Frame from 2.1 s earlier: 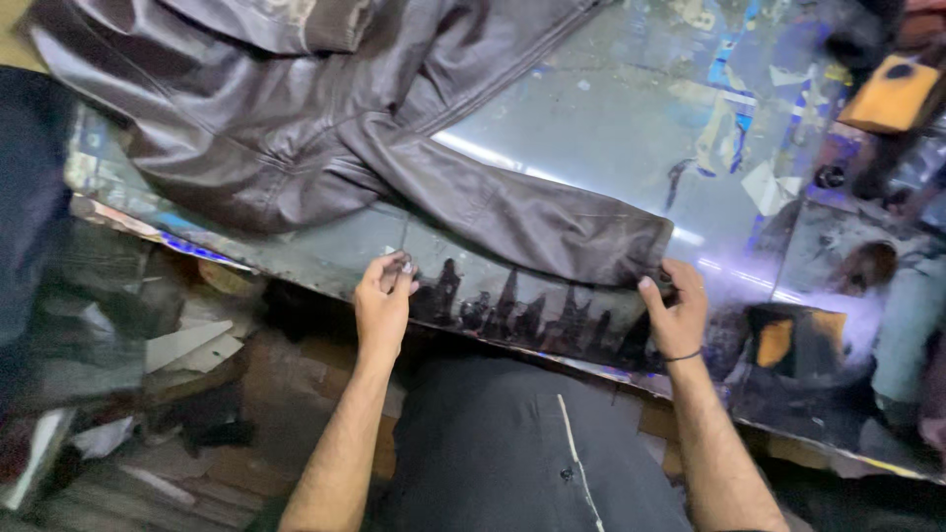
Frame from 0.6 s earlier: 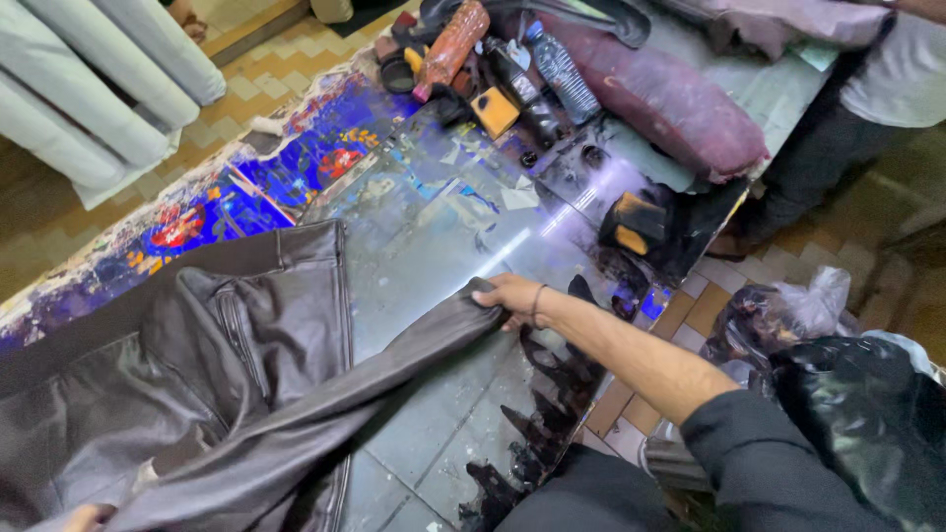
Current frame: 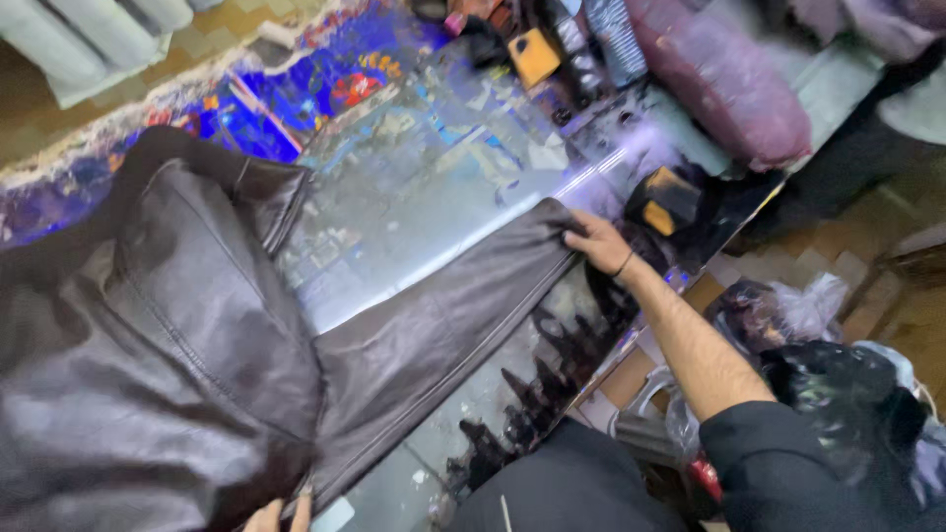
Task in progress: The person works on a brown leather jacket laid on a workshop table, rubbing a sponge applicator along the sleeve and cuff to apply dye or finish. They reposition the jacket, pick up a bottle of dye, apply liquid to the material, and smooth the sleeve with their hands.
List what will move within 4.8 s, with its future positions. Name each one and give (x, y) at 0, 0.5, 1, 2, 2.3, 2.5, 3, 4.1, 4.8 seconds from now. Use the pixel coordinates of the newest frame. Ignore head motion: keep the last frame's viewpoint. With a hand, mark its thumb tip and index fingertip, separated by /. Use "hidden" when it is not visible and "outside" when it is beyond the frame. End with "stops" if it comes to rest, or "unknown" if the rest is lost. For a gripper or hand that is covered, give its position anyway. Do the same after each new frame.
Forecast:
brown leather jacket: (207, 355) (191, 416) (194, 441) (195, 430) (174, 434) (169, 443) (188, 456) stops
left hand: (299, 504)/(297, 471) outside (287, 518)/(233, 523) (336, 354)/(332, 350) (297, 388)/(291, 382) (310, 427)/(292, 411) (431, 423)/(388, 375) (545, 323)/(518, 272) (536, 333)/(513, 287)
right hand: (558, 231)/(550, 200) (564, 215)/(559, 206) (541, 193)/(542, 188) (407, 429)/(380, 366) (398, 435)/(373, 373) (403, 446)/(379, 382) (471, 306)/(480, 250) (581, 358)/(573, 336) (614, 133)/(619, 99)

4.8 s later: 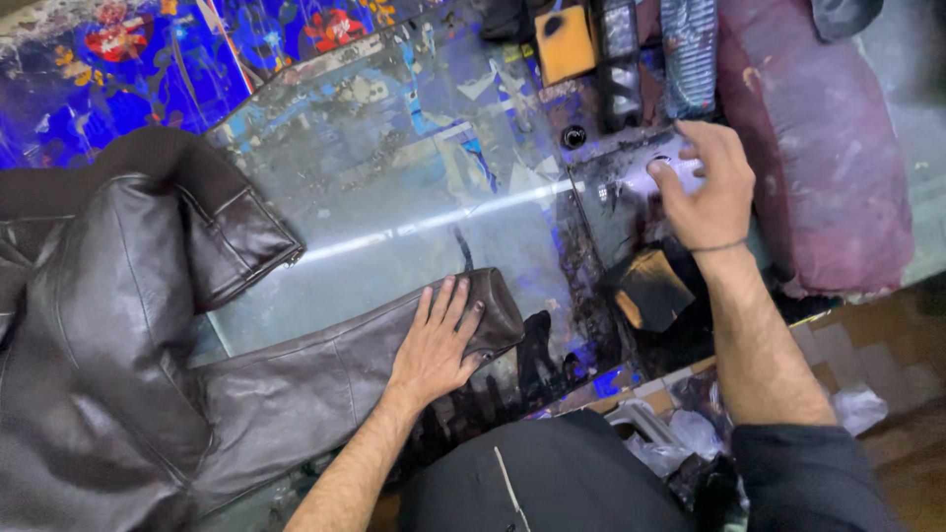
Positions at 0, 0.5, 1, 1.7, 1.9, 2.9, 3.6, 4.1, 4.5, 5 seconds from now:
dark dye bottle: (621, 62) outside (694, 213) (547, 370) (549, 377) (572, 327) (549, 339) (525, 290) (527, 279) (532, 264)
dye-blackened orange sponge: (650, 290) (650, 290) (650, 290) (650, 290) (650, 290) (650, 290) (650, 290) (645, 279) (688, 139) (666, 158)
left hand: (483, 359)/(478, 303) (483, 351)/(481, 294) (473, 291)/(480, 277) (484, 325)/(482, 265) (488, 324)/(483, 265) (467, 327)/(462, 278) (516, 342)/(502, 285) (545, 304)/(521, 266) (549, 297)/(519, 259) (547, 285)/(518, 234)
right hand: (657, 172)/(679, 129) (595, 46)/outside (652, 240)/(688, 186) (535, 383)/(553, 331) (532, 393)/(548, 341) (552, 352)/(570, 313) (543, 361)/(567, 320) (602, 308)/(635, 262) (653, 147)/(673, 114) (653, 163)/(643, 142)

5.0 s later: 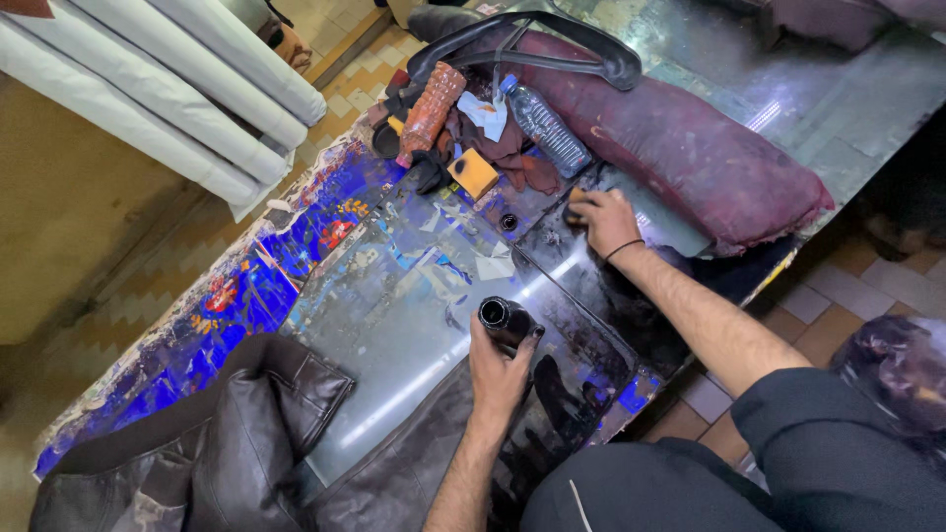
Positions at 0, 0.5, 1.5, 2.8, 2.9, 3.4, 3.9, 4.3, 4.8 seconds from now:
dark dye bottle: (510, 325) (485, 303) (501, 260) (529, 253) (530, 253) (528, 251) (523, 256) (521, 255) (515, 256)
dye-blackened orange sponge: (582, 207) (665, 272) (664, 282) (660, 284) stops
left hand: (533, 336)/(495, 309) (505, 315)/(459, 285) (518, 270)/(479, 232) (541, 271)/(528, 232) (542, 271)/(529, 232) (541, 263)/(529, 231) (539, 262)/(528, 230) (537, 260)/(528, 230) (532, 260)/(527, 234)
right hand: (579, 214)/(563, 205) (646, 295)/(652, 265) (644, 300)/(650, 269) (650, 309)/(653, 281) (650, 310)/(653, 282) (647, 314)/(650, 284) (646, 319)/(647, 288) stops

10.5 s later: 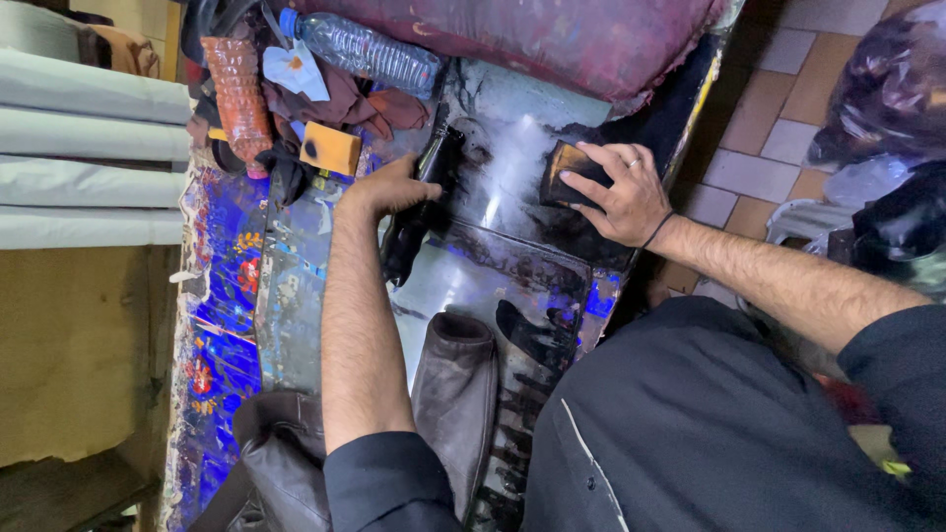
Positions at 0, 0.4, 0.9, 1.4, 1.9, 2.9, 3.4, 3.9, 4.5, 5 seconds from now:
dark dye bottle: (421, 201) (422, 202) (424, 202) (424, 200) (405, 202) (266, 99) (332, 109) (324, 196) stops
dye-blackened orange sponge: (572, 174) (572, 175) (572, 175) (576, 167) (473, 100) (614, 210) (604, 208) (549, 129) (575, 145) (526, 95)
left hand: (438, 195)/(428, 168) (438, 195)/(428, 169) (438, 194)/(429, 168) (437, 197)/(422, 157) (430, 197)/(414, 144) (307, 60)/(263, 69) (335, 54)/(287, 58) (412, 203)/(374, 188) (484, 365)/(457, 359) (476, 363)/(450, 357)
right hand: (578, 208)/(560, 174) (577, 207)/(557, 173) (579, 207)/(557, 172) (570, 194)/(559, 158) (451, 67)/(448, 90) (634, 176)/(592, 185) (633, 174)/(588, 186) (553, 135)/(535, 111) (571, 147)/(549, 135) (540, 127)/(524, 124)

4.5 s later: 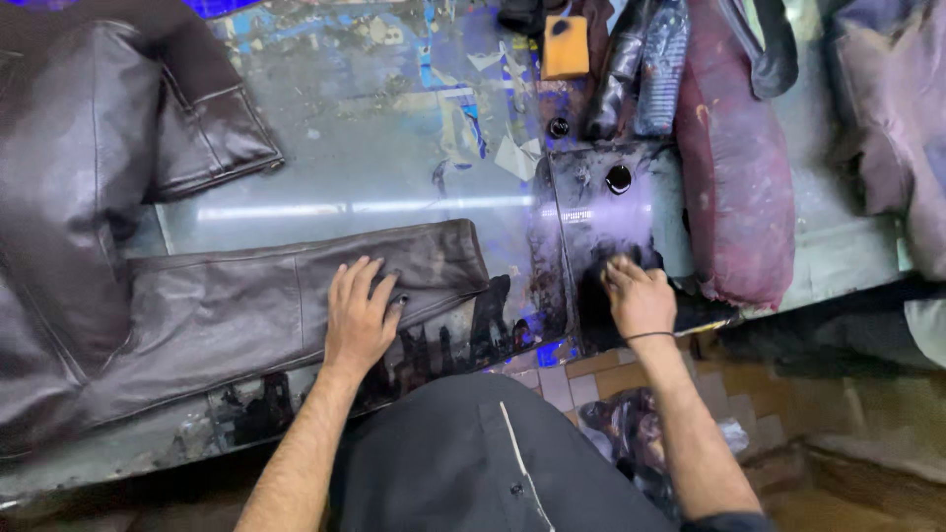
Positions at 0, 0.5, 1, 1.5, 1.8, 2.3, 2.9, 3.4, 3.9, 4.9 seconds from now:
dye-blackened orange sponge: (618, 275) (658, 226) (603, 260) (620, 277) (624, 272) (514, 321) (487, 282) (512, 292) (511, 318) (503, 273)
left hand: (398, 302)/(393, 273) (400, 294)/(394, 266) (405, 273)/(410, 244) (398, 317)/(424, 272) (396, 336)/(421, 287) (390, 344)/(393, 276) (384, 351)/(385, 274) (391, 353)/(394, 275) (396, 356)/(401, 283) (412, 361)/(415, 284)
right hand: (615, 273)/(615, 252) (636, 246)/(631, 232) (610, 264)/(598, 248) (603, 269)/(611, 245) (600, 266)/(604, 247) (486, 332)/(495, 307) (443, 294)/(442, 278) (477, 297)/(476, 278) (479, 319)/(475, 301) (502, 279)/(487, 266)

